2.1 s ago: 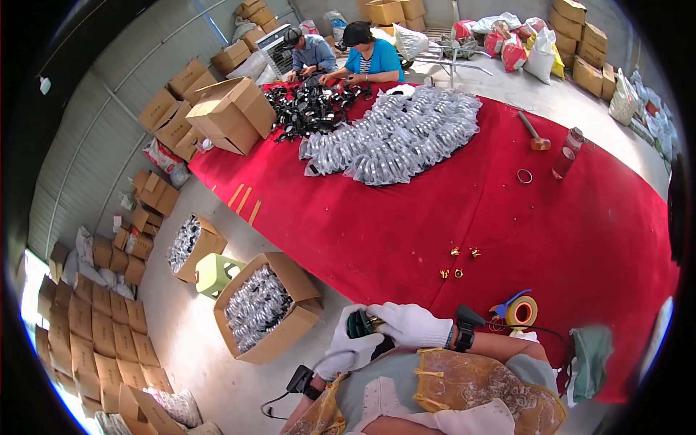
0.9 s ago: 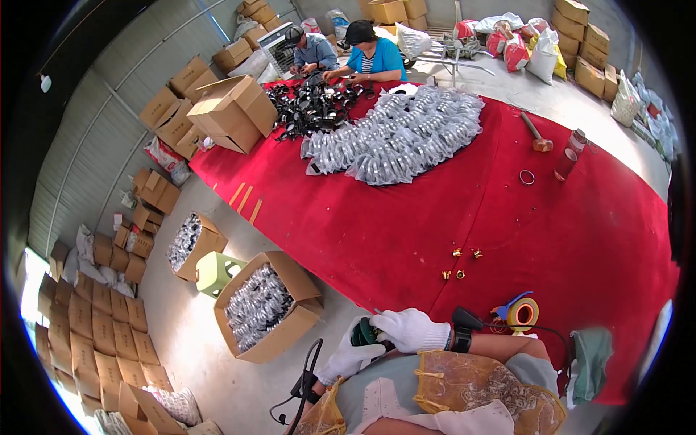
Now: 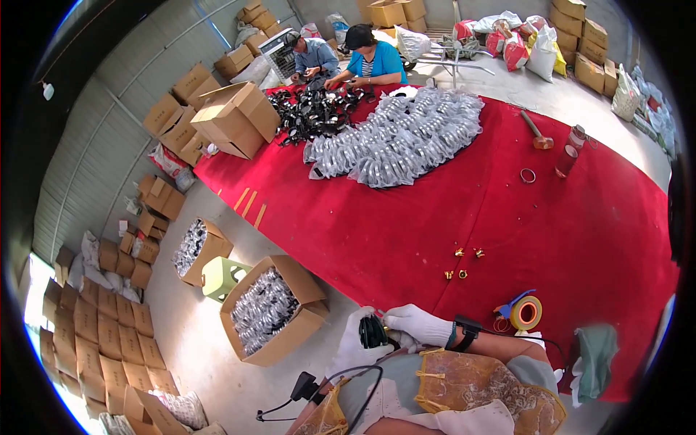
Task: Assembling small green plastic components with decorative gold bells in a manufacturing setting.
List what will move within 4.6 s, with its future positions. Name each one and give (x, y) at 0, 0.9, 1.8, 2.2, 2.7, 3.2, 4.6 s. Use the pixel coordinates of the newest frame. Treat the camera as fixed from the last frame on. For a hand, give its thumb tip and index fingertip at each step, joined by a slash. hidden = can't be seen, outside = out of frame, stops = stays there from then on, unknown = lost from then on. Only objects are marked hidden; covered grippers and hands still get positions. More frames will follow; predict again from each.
stack of green plastic pieces with gold tips: (372, 332) (363, 329) (356, 329) (361, 325) (379, 333) (375, 312) (344, 266)
left hand: (389, 347)/(372, 316) (385, 346)/(367, 315) (376, 338)/(361, 315) (379, 342)/(359, 306) (394, 341)/(385, 310) (392, 331)/(377, 292) (351, 293)/(355, 251)
right hand: (388, 321)/(393, 334) (385, 333)/(380, 323) (416, 291)/(418, 297) (418, 289)/(411, 275) (393, 320)/(391, 319) (399, 326)/(394, 302) (357, 278)/(364, 260)

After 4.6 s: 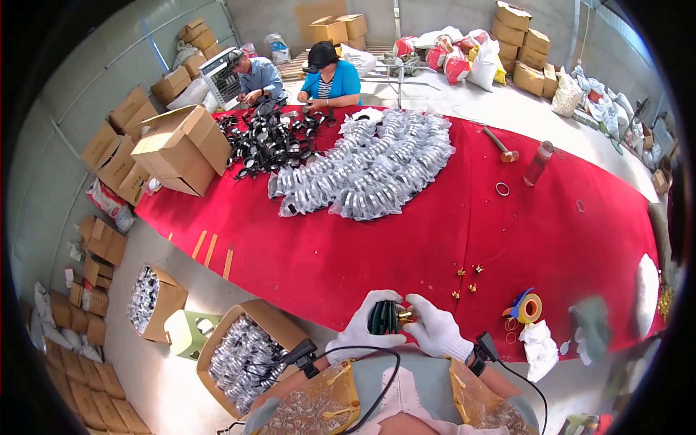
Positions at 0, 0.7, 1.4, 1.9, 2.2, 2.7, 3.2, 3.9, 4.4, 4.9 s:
stack of green plastic pieces with gold tips: (386, 318) (401, 320) (411, 327) (416, 323) (401, 317) (402, 333) (371, 347) (394, 343) (406, 334) (461, 356)
left hand: (403, 343)/(398, 300) (406, 327)/(422, 306) (429, 358)/(430, 304) (424, 337)/(427, 298) (419, 339)/(415, 303) (412, 352)/(410, 315) (388, 362)/(376, 330) (409, 358)/(396, 328) (414, 351)/(412, 318) (455, 371)/(472, 348)
right hand: (404, 326)/(403, 306) (422, 337)/(414, 315) (428, 346)/(428, 323) (429, 308)/(421, 315) (422, 331)/(418, 310) (423, 314)/(421, 319) (469, 272)/(469, 268) (459, 295)/(461, 289) (449, 295)/(449, 291) (465, 384)/(462, 380)

